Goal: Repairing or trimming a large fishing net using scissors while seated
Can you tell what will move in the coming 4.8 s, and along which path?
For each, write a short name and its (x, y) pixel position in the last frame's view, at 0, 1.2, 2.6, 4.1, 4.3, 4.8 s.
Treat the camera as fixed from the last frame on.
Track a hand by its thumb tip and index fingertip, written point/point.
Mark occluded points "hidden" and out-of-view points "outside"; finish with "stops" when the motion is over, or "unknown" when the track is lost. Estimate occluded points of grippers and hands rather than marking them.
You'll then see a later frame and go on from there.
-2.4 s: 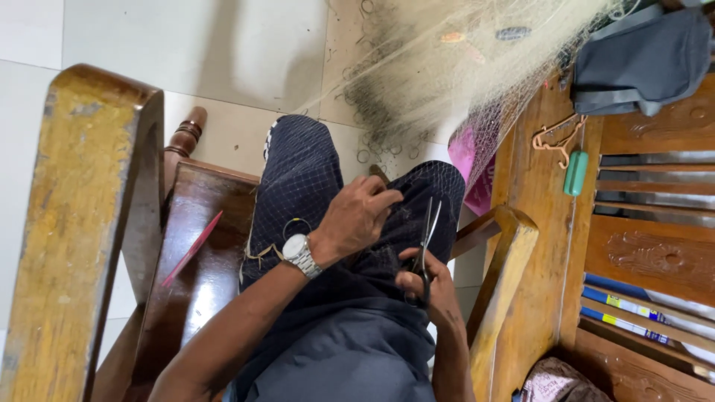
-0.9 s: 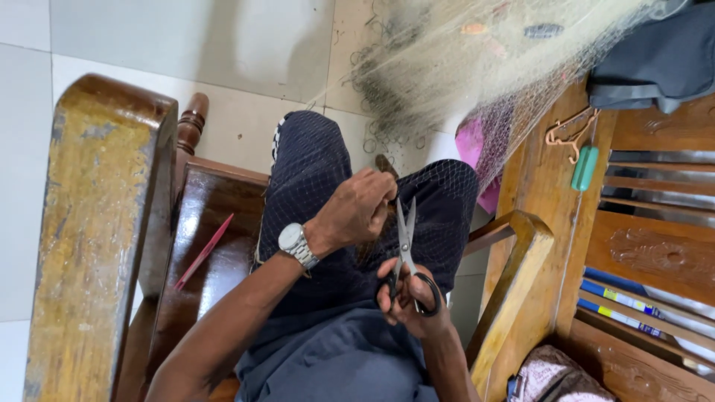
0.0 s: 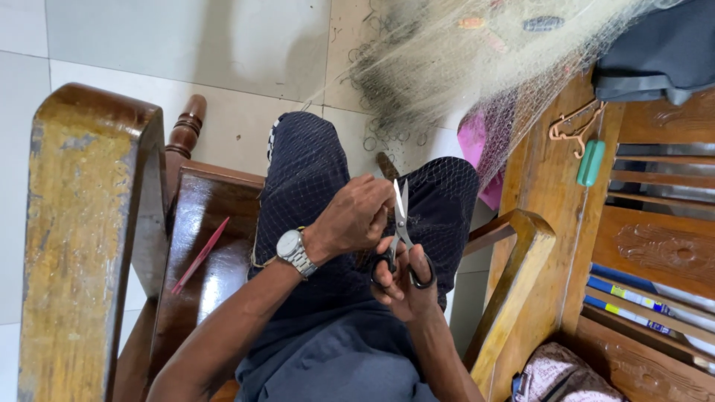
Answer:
black-handled scissors: (401, 232) (408, 248) (453, 271) (409, 333) (407, 337) (423, 344)
large pale fishing net: (458, 76) (455, 80) (459, 81) (456, 111) (459, 117) (466, 122)
left hand: (386, 208)/(388, 211) (382, 206)/(387, 212) (376, 198)/(384, 198) (304, 339)/(300, 343) (299, 331)/(301, 324) (299, 362)/(301, 348)
right hand: (420, 246)/(380, 246) (435, 264)/(386, 266) (416, 295)/(413, 274) (408, 371)/(403, 314) (406, 378)/(397, 323) (424, 391)/(409, 333)

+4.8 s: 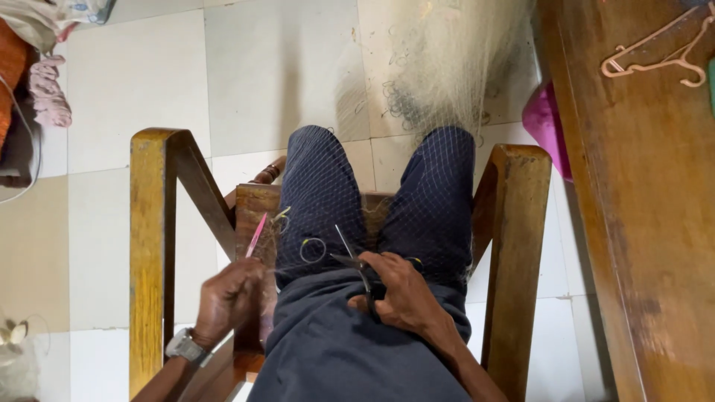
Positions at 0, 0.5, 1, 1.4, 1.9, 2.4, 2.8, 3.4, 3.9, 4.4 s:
black-handled scissors: (359, 265) (372, 263) (372, 263) (345, 281) (376, 276) (391, 280) (414, 243) (340, 232) (289, 285) (266, 249)
pink netting needle: (256, 237) (256, 237) (256, 237) (256, 237) (256, 237) (256, 237) (256, 237) (243, 230) (241, 209) (254, 221)
large pale fishing net: (445, 87) (433, 80) (437, 73) (442, 78) (451, 49) (449, 58) (436, 55) (429, 54) (429, 54) (440, 59)
left hand: (257, 277)/(264, 270) (256, 262)/(257, 258) (267, 277)/(265, 261) (273, 253)/(271, 248) (301, 265)/(303, 261) (303, 273)/(311, 266) (286, 249)/(283, 263) (239, 234)/(236, 235) (247, 203)/(245, 210) (266, 225)/(251, 219)
right hand: (348, 300)/(355, 261) (347, 301)/(360, 252) (346, 300)/(355, 253) (342, 295)/(345, 252) (357, 273)/(355, 237) (348, 268)/(353, 234) (322, 239)/(339, 208) (258, 239)/(264, 221) (258, 257)/(248, 221) (320, 230)/(322, 213)

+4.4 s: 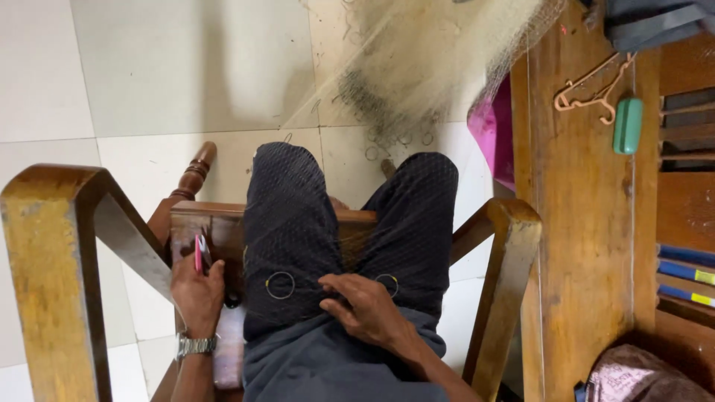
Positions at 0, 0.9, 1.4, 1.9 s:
pink netting needle: (200, 254) (432, 241) (479, 222) (537, 230)
left hand: (221, 262)/(200, 258) (396, 264)/(401, 260) (358, 254)/(363, 252) (351, 234)/(356, 223)
right hand: (322, 303)/(319, 280) (421, 261)/(422, 259) (459, 235)/(454, 226) (506, 255)/(497, 244)

